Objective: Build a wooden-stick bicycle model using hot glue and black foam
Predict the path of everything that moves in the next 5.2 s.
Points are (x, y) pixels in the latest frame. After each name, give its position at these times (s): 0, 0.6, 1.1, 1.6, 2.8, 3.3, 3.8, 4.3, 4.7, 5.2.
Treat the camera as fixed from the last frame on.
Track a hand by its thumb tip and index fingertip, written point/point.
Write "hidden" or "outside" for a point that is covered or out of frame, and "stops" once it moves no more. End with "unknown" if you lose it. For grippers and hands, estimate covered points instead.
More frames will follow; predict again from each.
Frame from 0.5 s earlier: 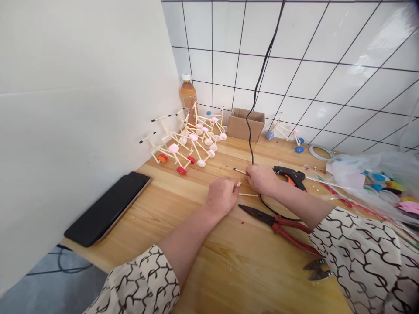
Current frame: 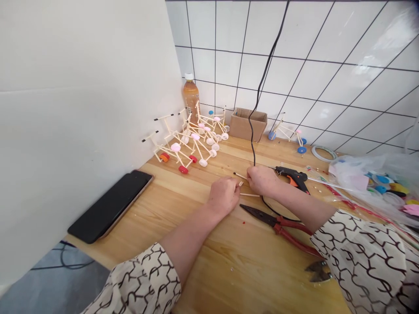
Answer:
right hand: (251, 180)/(250, 180) (248, 183)/(247, 185) (248, 183)/(245, 185) (248, 183)/(245, 185) (242, 181)/(243, 182) (243, 181)/(242, 182) (243, 181)/(242, 182) (243, 184)/(243, 183) (249, 184)/(245, 185) (252, 186)/(247, 187)

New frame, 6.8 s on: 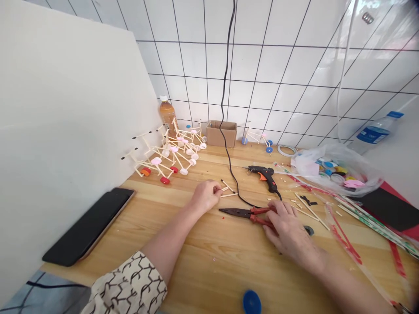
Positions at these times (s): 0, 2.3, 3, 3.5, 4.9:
long wooden stick: (228, 195) (246, 236) (240, 233) stops
red-handled pliers: (252, 215) (335, 222) (333, 218) (319, 208) (319, 208)
left hand: (220, 191)/(221, 193) (233, 231)/(233, 234) (240, 218)/(235, 219) (232, 205)/(230, 208) (221, 191)/(220, 191)
right hand: (268, 223)/(265, 223) (334, 229)/(348, 241) (328, 220)/(334, 231) (312, 210)/(313, 214) (268, 180)/(275, 178)

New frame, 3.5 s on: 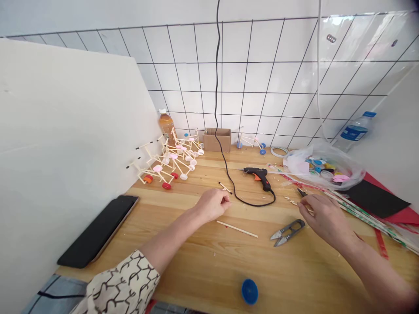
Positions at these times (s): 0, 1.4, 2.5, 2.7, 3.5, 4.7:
left hand: (229, 204)/(228, 206) (219, 192)/(218, 192) (218, 191)/(219, 195) stops
right hand: (301, 204)/(302, 208) (262, 179)/(268, 178) (229, 186)/(231, 191) (230, 187)/(231, 190) (233, 188)/(235, 192) (236, 187)/(239, 191)

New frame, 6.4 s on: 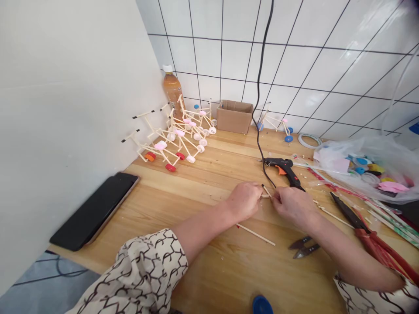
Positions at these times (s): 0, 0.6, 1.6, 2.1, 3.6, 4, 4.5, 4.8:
wooden stick with black foam tips: (268, 192) (258, 189) stops
pair of short wooden sticks: (265, 195) (255, 192) stops
left hand: (260, 195)/(258, 200) (250, 193)/(249, 197) (251, 192)/(250, 196) (250, 192)/(248, 195) (245, 194)/(245, 195) stops
right hand: (275, 197)/(277, 204) (264, 195)/(264, 198) (264, 195)/(264, 197) (270, 194)/(271, 197) (269, 197)/(266, 200) (264, 193)/(262, 197) stops

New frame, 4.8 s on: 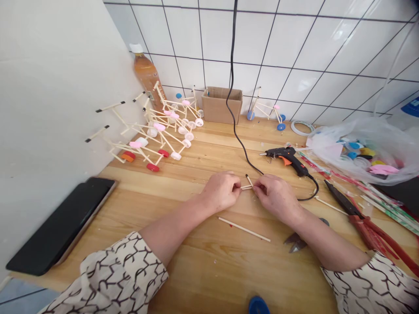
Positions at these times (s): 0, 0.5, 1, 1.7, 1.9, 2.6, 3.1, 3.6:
left hand: (239, 189)/(239, 192) (245, 188)/(243, 190) (244, 187)/(244, 191) (243, 186)/(244, 190) (243, 186)/(244, 190) (244, 185)/(245, 188) (237, 182)/(238, 185) (238, 180)/(237, 183)
right hand: (257, 187)/(255, 190) (258, 186)/(256, 190) (257, 187)/(255, 189) (256, 187)/(255, 191) (257, 187)/(255, 191) (257, 185)/(256, 189) (277, 176)/(275, 180) (309, 164)/(310, 165)

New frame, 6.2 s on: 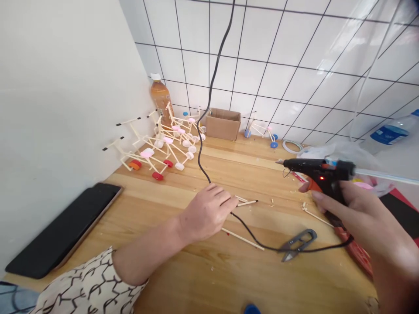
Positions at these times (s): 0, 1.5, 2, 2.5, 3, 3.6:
black corded hot glue gun: (321, 173) (266, 169) (273, 173) stops
left hand: (227, 205)/(234, 206) (230, 171)/(237, 164) (238, 177)/(241, 177) (239, 186)/(241, 182) (251, 188)/(250, 190) (233, 175)/(231, 177)
right hand: (311, 193)/(308, 189) (262, 172)/(258, 178) (271, 173)/(262, 172) (262, 187)/(255, 174) (251, 192)/(244, 177) (256, 182)/(253, 171)

